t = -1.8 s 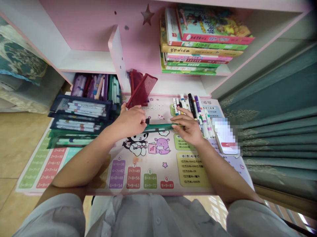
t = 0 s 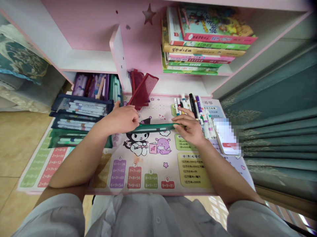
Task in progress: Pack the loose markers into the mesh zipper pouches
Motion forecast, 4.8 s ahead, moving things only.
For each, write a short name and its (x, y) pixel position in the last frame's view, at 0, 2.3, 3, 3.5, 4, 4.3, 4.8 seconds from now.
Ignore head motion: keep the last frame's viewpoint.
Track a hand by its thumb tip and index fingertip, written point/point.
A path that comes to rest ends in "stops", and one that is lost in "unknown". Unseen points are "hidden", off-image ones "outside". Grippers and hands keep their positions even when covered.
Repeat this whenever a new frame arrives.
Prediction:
right hand: (174, 125)/(172, 127) (174, 125)/(173, 127) (175, 125)/(173, 127) (175, 125)/(173, 126) (175, 125)/(173, 126) (176, 124)/(174, 126) (184, 121)/(182, 122)

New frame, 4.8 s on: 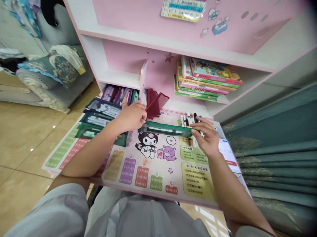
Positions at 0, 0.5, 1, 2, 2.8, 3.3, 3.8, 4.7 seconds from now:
green mesh zipper pouch: (166, 129) (118, 138) (102, 139) (95, 144) stops
dark red mesh zipper pouch: (157, 105) (157, 105) (157, 105) (157, 105) (158, 104) (160, 107) (173, 134) (170, 148)
left hand: (142, 121)/(143, 124) (96, 125)/(96, 127) (80, 131)/(80, 133) (126, 123)/(126, 121) (152, 115)/(146, 108) (152, 113)/(151, 112) (149, 136)/(150, 138) (152, 145)/(148, 143)
right hand: (191, 130)/(190, 131) (144, 141)/(145, 142) (122, 140)/(126, 141) (123, 143)/(128, 141) (154, 132)/(154, 133) (158, 132)/(157, 132) (156, 139)/(155, 135) (160, 145)/(160, 147)

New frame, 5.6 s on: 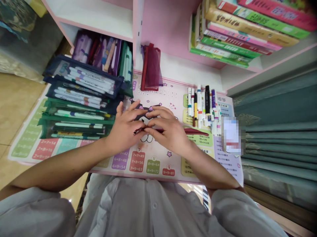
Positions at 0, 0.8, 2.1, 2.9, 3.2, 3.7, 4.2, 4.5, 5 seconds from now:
right hand: (147, 127)/(148, 131) (156, 128)/(157, 135) (161, 127)/(162, 134) (162, 127)/(165, 134) (164, 127)/(166, 133) (166, 127)/(168, 133) (168, 127)/(171, 133) (170, 127)/(172, 133) (173, 126)/(175, 133)

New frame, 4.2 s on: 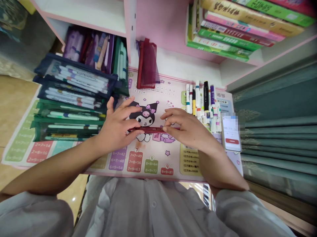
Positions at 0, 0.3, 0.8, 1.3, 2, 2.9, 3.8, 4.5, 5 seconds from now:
dark red mesh zipper pouch: (162, 130) (162, 129) (162, 128) (162, 128) (162, 127) (162, 127) (162, 126) (161, 124) (161, 123)
right hand: (165, 126)/(167, 132) (166, 126)/(168, 132) (169, 125)/(171, 132) (172, 125)/(174, 131) (176, 123)/(178, 130) (182, 123)/(183, 129) (188, 122)/(192, 127) (190, 121)/(194, 126) (193, 118)/(197, 123)

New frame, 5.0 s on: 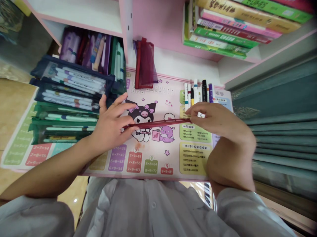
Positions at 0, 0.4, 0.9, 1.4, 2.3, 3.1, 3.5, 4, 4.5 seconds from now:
dark red mesh zipper pouch: (159, 123) (159, 123) (159, 122) (159, 122) (160, 109) (159, 113) stops
white marker with teal band: (186, 95) (186, 95) (186, 95) (186, 95) (186, 95) (186, 95) (186, 91) (184, 94) (169, 96)
left hand: (137, 126)/(130, 128) (137, 126)/(130, 128) (137, 126)/(130, 128) (137, 127)/(130, 129) (142, 133)/(137, 139) (152, 109)/(149, 117) (152, 111)/(147, 118) stops
right hand: (191, 118)/(196, 122) (194, 116)/(196, 121) (199, 114)/(198, 120) (200, 114)/(199, 120) (163, 107)/(167, 113) (172, 101)/(173, 110) (188, 99)/(192, 96) (183, 100)/(184, 99) (170, 110)/(172, 117)

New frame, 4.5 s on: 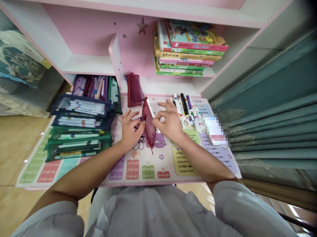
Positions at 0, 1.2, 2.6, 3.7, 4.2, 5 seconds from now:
white marker with teal band: (150, 109) (146, 127) (146, 127) (146, 127) (146, 127) hidden
white marker with magenta band: (171, 101) (171, 101) (171, 101) (171, 105) (167, 106) (146, 121)
right hand: (154, 119)/(157, 124) (176, 107)/(179, 105) (148, 130)/(152, 133) (169, 110)/(172, 110) (167, 111)/(168, 113) (148, 128)/(151, 132)

